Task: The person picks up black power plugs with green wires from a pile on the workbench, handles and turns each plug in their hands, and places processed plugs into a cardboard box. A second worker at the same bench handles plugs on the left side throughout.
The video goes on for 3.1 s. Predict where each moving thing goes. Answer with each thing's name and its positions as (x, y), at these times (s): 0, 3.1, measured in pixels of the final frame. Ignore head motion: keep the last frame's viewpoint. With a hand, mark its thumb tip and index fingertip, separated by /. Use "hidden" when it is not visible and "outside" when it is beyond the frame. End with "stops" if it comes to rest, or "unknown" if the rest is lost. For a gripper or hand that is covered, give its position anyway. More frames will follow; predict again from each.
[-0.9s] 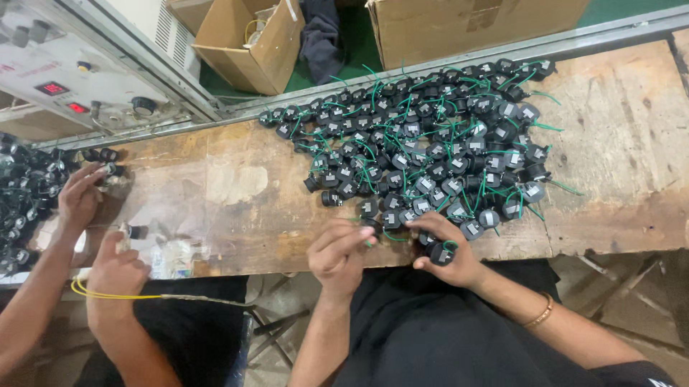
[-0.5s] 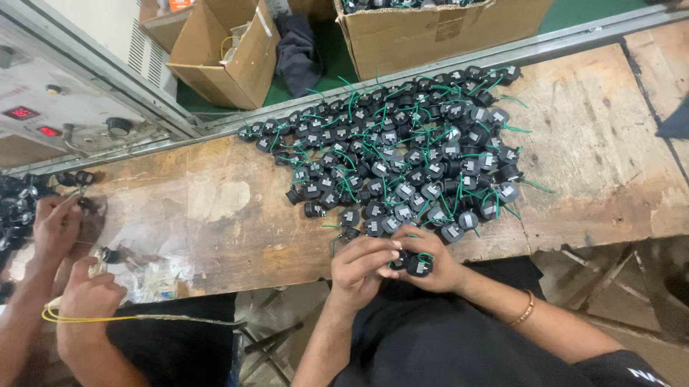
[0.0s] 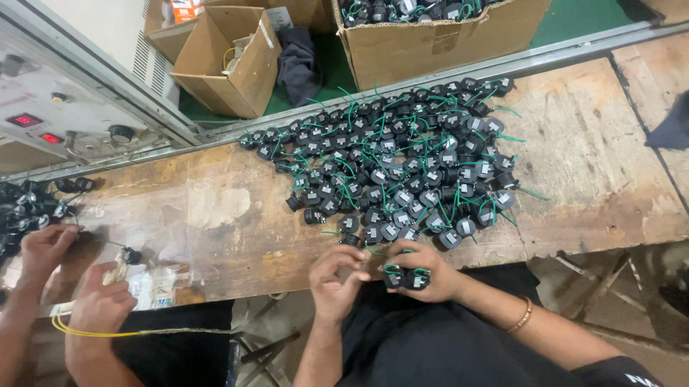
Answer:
black plug with green wire: (351, 241) (331, 246)
left hand: (366, 268)/(354, 267) (324, 247)/(312, 240)
right hand: (392, 290)/(386, 266) outside

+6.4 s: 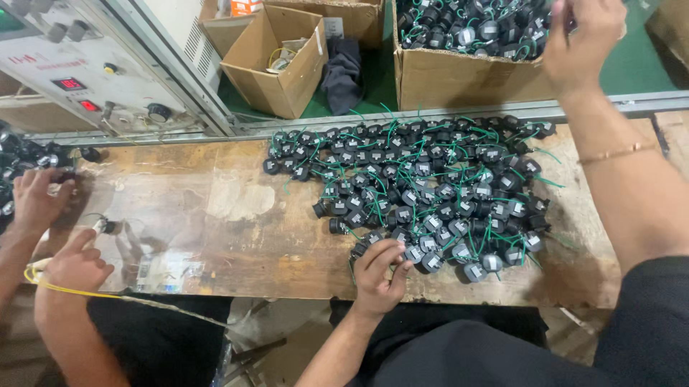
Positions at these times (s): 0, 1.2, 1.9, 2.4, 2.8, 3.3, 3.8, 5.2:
black plug with green wire: hidden (406, 289) (424, 284) (425, 285) (424, 282) hidden hidden hidden
black plug with green wire: (360, 249) (360, 249) (342, 236) (344, 243) (374, 275) (422, 288) (425, 293) hidden
black plug with green wire: hidden (392, 251) (392, 251) (392, 251) (392, 251) (392, 251) (392, 251) (433, 288)
left hand: (411, 259)/(402, 249) (406, 287)/(399, 280) (340, 256)/(342, 237) (339, 254)/(342, 238) (371, 274)/(366, 264) (406, 288)/(412, 281) (395, 275)/(388, 272) (374, 251)/(363, 257)
right hand: (560, 12)/(561, 18) (405, 301)/(403, 273) (419, 292)/(411, 271) (414, 290)/(407, 275) (410, 298)/(410, 257) (411, 301)/(407, 275) (410, 304)/(414, 281) (422, 310)/(423, 278)

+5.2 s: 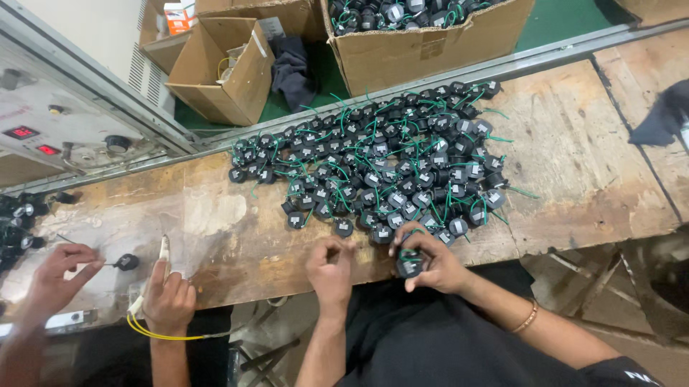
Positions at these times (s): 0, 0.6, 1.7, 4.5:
black plug with green wire: (409, 266) (426, 263) (423, 266) hidden
black plug with green wire: (342, 228) (346, 240) (398, 267) hidden
left hand: (353, 241)/(343, 249) (344, 233)/(342, 224) (392, 262)/(400, 255) (351, 251)/(347, 249)

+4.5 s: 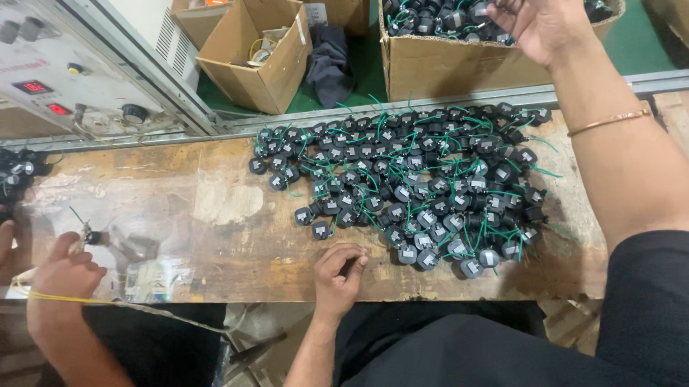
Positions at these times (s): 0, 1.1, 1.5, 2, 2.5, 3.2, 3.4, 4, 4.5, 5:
black plug with green wire: hidden (446, 114) (452, 142) (453, 160) (455, 203) (437, 209) (461, 76) hidden hidden hidden
black plug with green wire: (322, 230) (322, 230) (322, 230) (322, 230) (322, 230) (322, 230) (321, 228) (340, 252) (389, 280) (410, 282)
left hand: (366, 257)/(362, 255) (369, 253)/(363, 250) (368, 253)/(363, 251) (369, 254)/(363, 252) (369, 254)/(363, 250) (350, 249)/(343, 242) (345, 243)/(329, 230) (349, 247)/(338, 234) (379, 265)/(355, 232) (398, 286)/(393, 277)

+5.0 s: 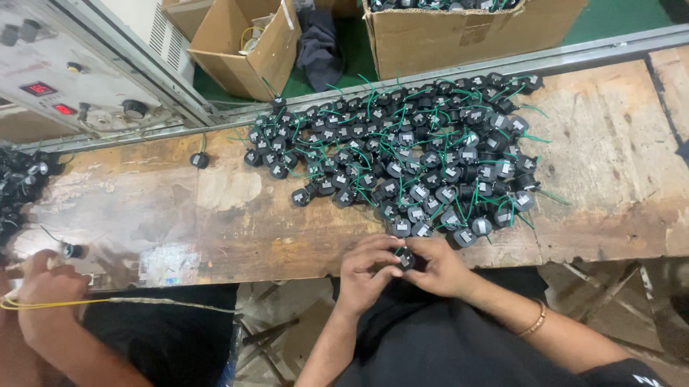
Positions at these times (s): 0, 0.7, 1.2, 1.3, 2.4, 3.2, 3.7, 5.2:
black plug with green wire: (343, 198) (345, 227) (409, 264) (408, 264) (420, 256) hidden hidden hidden
black plug with green wire: hidden (361, 206) (361, 206) (361, 206) hidden (400, 271) (435, 264) (462, 251)
black plug with green wire: hidden hidden hidden hidden hidden hidden (372, 201) (441, 242)
left hand: (398, 265)/(392, 256) (354, 226)/(341, 209) (400, 255)/(399, 246) (393, 254)/(393, 247) (339, 213)/(340, 208) (399, 260)/(382, 258) (368, 208)/(365, 201) (384, 223)/(376, 212)
right hand: (398, 274)/(402, 259) (401, 272)/(393, 244) (400, 280)/(398, 251) (401, 282)/(398, 251) (405, 266)/(396, 252) (397, 280)/(394, 256) (406, 277)/(423, 263) (441, 262)/(433, 235)

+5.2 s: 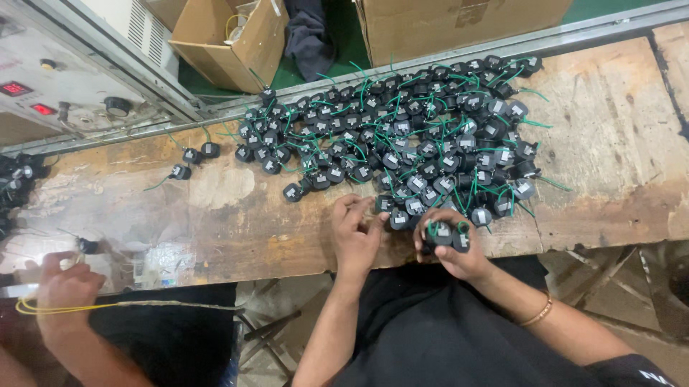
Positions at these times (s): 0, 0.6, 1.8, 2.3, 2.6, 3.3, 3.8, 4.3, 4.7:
black plug with green wire: (461, 241) (445, 242) (460, 230) (455, 233) (451, 236) (454, 239) (458, 234) (452, 243) (454, 242)
black plug with green wire: (439, 232) (421, 228) (438, 222) (437, 215) (437, 216) (440, 218) (443, 215) (440, 224) (446, 222)
black plug with green wire: hidden (405, 245) (423, 245) (413, 226) (419, 227) (415, 228) (419, 227) (414, 230) (418, 225)
black plug with green wire: (384, 203) (384, 203) (381, 201) (401, 229) (417, 250) (418, 251) (421, 251) (412, 252) (414, 246)
left hand: (381, 214)/(372, 204) (398, 231)/(398, 229) (391, 220)/(383, 206) (377, 237)/(375, 218) (416, 243)/(414, 216) (413, 244)/(406, 236) (400, 242)/(398, 236) (403, 242)/(392, 236) (405, 239)/(400, 235)
right hand: (440, 252)/(431, 225) (424, 255)/(411, 217) (443, 243)/(423, 218) (437, 246)/(422, 209) (431, 254)/(422, 209) (430, 255)/(425, 212) (433, 249)/(427, 211) (422, 252)/(426, 217) (423, 249)/(431, 216)

